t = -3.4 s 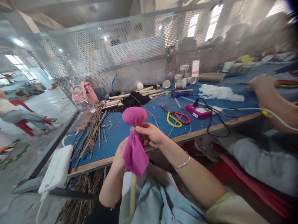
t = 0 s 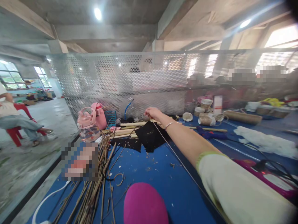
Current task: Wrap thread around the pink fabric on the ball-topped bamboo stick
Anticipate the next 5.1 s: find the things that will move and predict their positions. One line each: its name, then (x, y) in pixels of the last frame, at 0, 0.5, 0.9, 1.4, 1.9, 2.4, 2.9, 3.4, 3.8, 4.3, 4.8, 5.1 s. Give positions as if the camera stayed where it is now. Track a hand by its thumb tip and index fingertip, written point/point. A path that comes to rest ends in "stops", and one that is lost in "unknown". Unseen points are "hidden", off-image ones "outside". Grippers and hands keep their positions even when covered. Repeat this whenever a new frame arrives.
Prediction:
bamboo stick with pink fabric-covered ball: hidden hidden outside outside hidden outside outside outside hidden (178, 207) (168, 188) (172, 191)
thin gray thread: (173, 151) (190, 114) (189, 156) outside outside outside outside hidden hidden outside outside outside
right hand: (143, 112)/(144, 112) (157, 35)/(158, 40) unknown

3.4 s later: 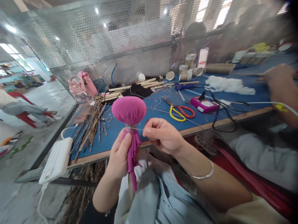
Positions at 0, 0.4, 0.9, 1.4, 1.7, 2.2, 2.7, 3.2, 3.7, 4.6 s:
bamboo stick with pink fabric-covered ball: (132, 136) (131, 137) (132, 112) (129, 106) (129, 106) (135, 110) (134, 108) (132, 108) (135, 110) (136, 109)
thin gray thread: (139, 129) (134, 129) (152, 127) (152, 117) (153, 118) (155, 122) (158, 128) (157, 124) (157, 126) (156, 128)
right hand: (144, 129)/(148, 133) (137, 128)/(139, 127) (129, 105)/(130, 106) (134, 99)/(137, 103) (134, 100)/(139, 103) (137, 102)/(141, 104) (134, 103)/(134, 103) (138, 101)/(142, 103) (137, 102)/(136, 104) (136, 101)/(142, 104)

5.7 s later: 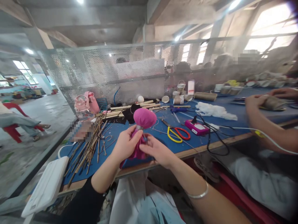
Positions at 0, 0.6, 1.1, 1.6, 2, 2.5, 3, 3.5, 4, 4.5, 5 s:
bamboo stick with pink fabric-covered ball: (139, 136) (124, 132) (121, 132) (122, 134) (123, 133) (123, 133) (123, 133) (131, 136) (136, 154) (137, 157) (139, 154)
thin gray thread: (145, 138) (154, 161) (153, 144) (153, 129) (142, 153) (165, 120) (157, 138) (153, 129) (151, 149) (144, 149) (139, 147)
left hand: (141, 131)/(143, 131) (125, 125)/(127, 129) (121, 125)/(125, 127) (122, 126)/(126, 128) (122, 126)/(126, 130) (123, 126)/(126, 130) (124, 126)/(127, 130) (134, 132)/(134, 132) (136, 146)/(136, 146) (138, 146)/(142, 152) (144, 149)/(144, 154)
right hand: (140, 145)/(140, 139) (183, 146)/(184, 151) unknown

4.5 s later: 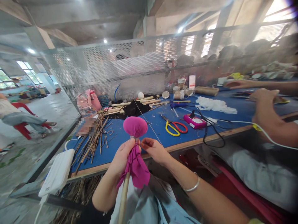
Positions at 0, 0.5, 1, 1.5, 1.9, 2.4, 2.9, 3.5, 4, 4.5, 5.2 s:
bamboo stick with pink fabric-covered ball: (135, 148) (136, 146) (131, 138) (136, 141) (136, 136) (134, 140) (135, 143) (135, 139) (132, 141) (132, 143) (132, 138)
thin gray thread: (142, 142) (137, 140) (133, 131) (138, 136) (154, 135) (137, 134) (136, 135) (151, 131) (135, 135) (135, 135) (133, 132)
left hand: (135, 139)/(140, 144) (140, 141)/(141, 146) (139, 138)/(138, 131) (139, 143)/(140, 143) (139, 136)/(133, 129) (133, 138)/(134, 139) (131, 136)/(139, 145) (136, 139)/(134, 134) (129, 138)/(135, 143) (131, 138)/(139, 151) (136, 139)/(132, 134)
right hand: (141, 145)/(142, 144) (142, 146)/(143, 144) (136, 133)/(136, 132) (140, 135)/(141, 139) (136, 133)/(136, 132) (140, 136)/(144, 138) (138, 136)/(143, 137) (132, 135)/(134, 132) (138, 136)/(141, 138) (137, 136)/(138, 136) (134, 134)/(133, 133)

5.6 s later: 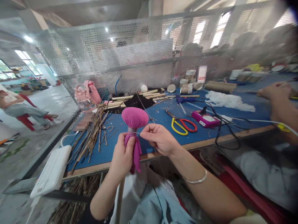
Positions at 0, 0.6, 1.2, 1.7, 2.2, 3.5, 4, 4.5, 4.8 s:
bamboo stick with pink fabric-covered ball: (132, 138) (135, 144) (134, 135) (132, 136) (132, 136) (134, 133) (135, 133) (139, 130) (139, 129)
thin gray thread: (137, 133) (137, 135) (134, 130) (134, 129) (151, 154) (155, 151) (155, 153) (155, 154) (157, 154)
left hand: (132, 136)/(132, 137) (131, 135)/(139, 148) (134, 133)/(135, 132) (128, 131)/(135, 135) (129, 129)/(137, 138) (134, 129)/(133, 130) (135, 130)/(137, 133) (144, 131)/(134, 123) (143, 131)/(136, 125)
right hand: (140, 134)/(145, 136) (141, 137)/(143, 137) (134, 132)/(135, 132) (135, 130)/(139, 133) (134, 129)/(135, 131) (138, 126)/(144, 127) (139, 127)/(141, 128) (138, 127)/(139, 127) (140, 124)/(143, 126)

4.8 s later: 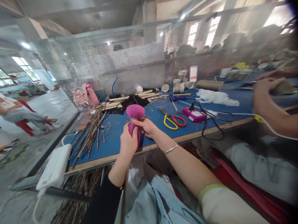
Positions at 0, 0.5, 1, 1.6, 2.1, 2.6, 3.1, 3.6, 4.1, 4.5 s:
bamboo stick with pink fabric-covered ball: (133, 126) (129, 130) (128, 129) (133, 128) (129, 130) stops
left hand: (136, 127)/(131, 122) (130, 127)/(131, 133) (130, 126)/(136, 130) (138, 127)/(133, 122) (133, 129)/(132, 130) (129, 128)/(131, 131) (127, 126)/(129, 129) (134, 126)/(133, 124) unknown
right hand: (133, 121)/(136, 123) (133, 123)/(138, 124) (133, 123)/(133, 124) (132, 123)/(133, 123) (134, 124)/(138, 125) (131, 125)/(136, 125) (133, 125)/(138, 125) (131, 125)/(133, 124) (130, 126)/(132, 126) (130, 126)/(131, 126)

